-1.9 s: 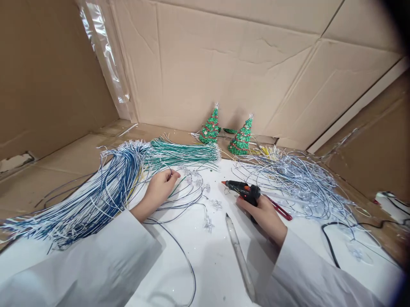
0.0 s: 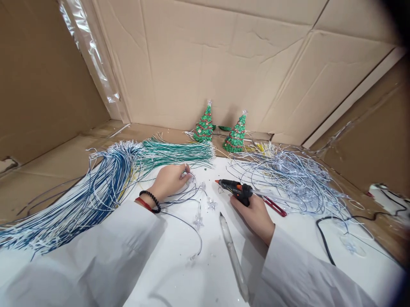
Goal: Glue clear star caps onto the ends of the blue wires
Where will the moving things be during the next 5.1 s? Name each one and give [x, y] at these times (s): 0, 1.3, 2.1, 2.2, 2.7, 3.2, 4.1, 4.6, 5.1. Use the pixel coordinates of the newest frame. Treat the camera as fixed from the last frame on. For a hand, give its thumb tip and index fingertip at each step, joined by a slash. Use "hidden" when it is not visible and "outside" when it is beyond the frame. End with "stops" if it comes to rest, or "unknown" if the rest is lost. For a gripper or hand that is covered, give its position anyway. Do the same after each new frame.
black hot glue gun: [237, 189] [240, 189] [242, 201] [242, 202] [242, 202] [242, 203] [241, 210] [239, 193] [239, 189]
single blue wire: [181, 220] [182, 222] [186, 227] [186, 227] [186, 228] [186, 228] [187, 228] [189, 231] [184, 234]
clear star cap: [191, 177] [187, 173] [201, 191] [201, 193] [201, 194] [202, 193] [201, 192] [204, 198] [204, 196]
left hand: [191, 174]/[188, 173] [189, 171]/[188, 173] [203, 190]/[202, 192] [203, 192]/[203, 193] [204, 194]/[202, 193] [204, 193]/[202, 193] [204, 191]/[201, 194] [209, 197]/[205, 201] [211, 192]/[205, 196]
right hand: [233, 196]/[234, 201] [234, 194]/[235, 200] [232, 205]/[234, 204] [232, 205]/[235, 207] [238, 210]/[237, 208] [238, 210]/[242, 212] [235, 208]/[240, 218] [236, 195]/[243, 204] [239, 196]/[243, 193]

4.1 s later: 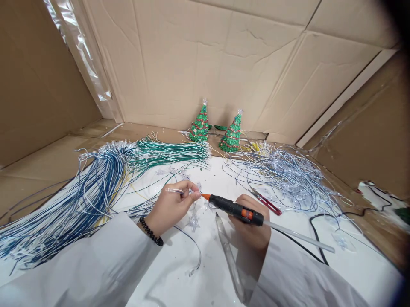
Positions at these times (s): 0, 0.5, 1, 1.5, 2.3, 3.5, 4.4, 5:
black hot glue gun: [237, 211] [235, 193] [235, 189] [239, 188] stops
single blue wire: [182, 231] [184, 234] [179, 238] [178, 240] stops
clear star cap: [196, 194] [199, 199] [200, 198] [201, 199] [218, 194] [208, 204] [209, 206] [209, 208]
left hand: [200, 192]/[197, 195] [204, 198]/[201, 202] [206, 194]/[200, 197] [206, 195]/[202, 199] [204, 196]/[206, 207] [203, 201]/[192, 209] [209, 204]/[198, 213] [207, 204]/[198, 214]
right hand: [230, 209]/[236, 219] [232, 195]/[239, 204] [235, 196]/[239, 193] [210, 222]/[217, 210] [224, 198]/[215, 191] [218, 207]/[202, 199] [214, 208]/[208, 205] [214, 210]/[207, 207]

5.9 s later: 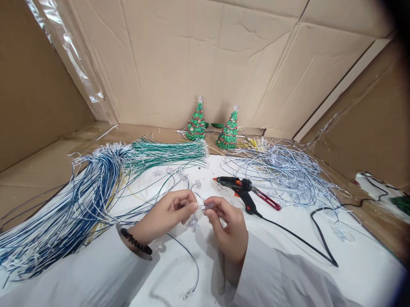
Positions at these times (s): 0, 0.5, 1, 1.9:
single blue wire: [179, 242] [177, 235] [177, 235] [178, 230]
bunch of star-capped blue wires: [161, 192] [161, 192] [178, 192] [174, 182]
left hand: [203, 203]/[195, 214] [175, 212]/[169, 188] [173, 196]/[170, 204] [175, 182]/[172, 188]
right hand: [209, 211]/[204, 206] [208, 209]/[205, 195] [209, 214]/[201, 205] [197, 223]/[188, 209]

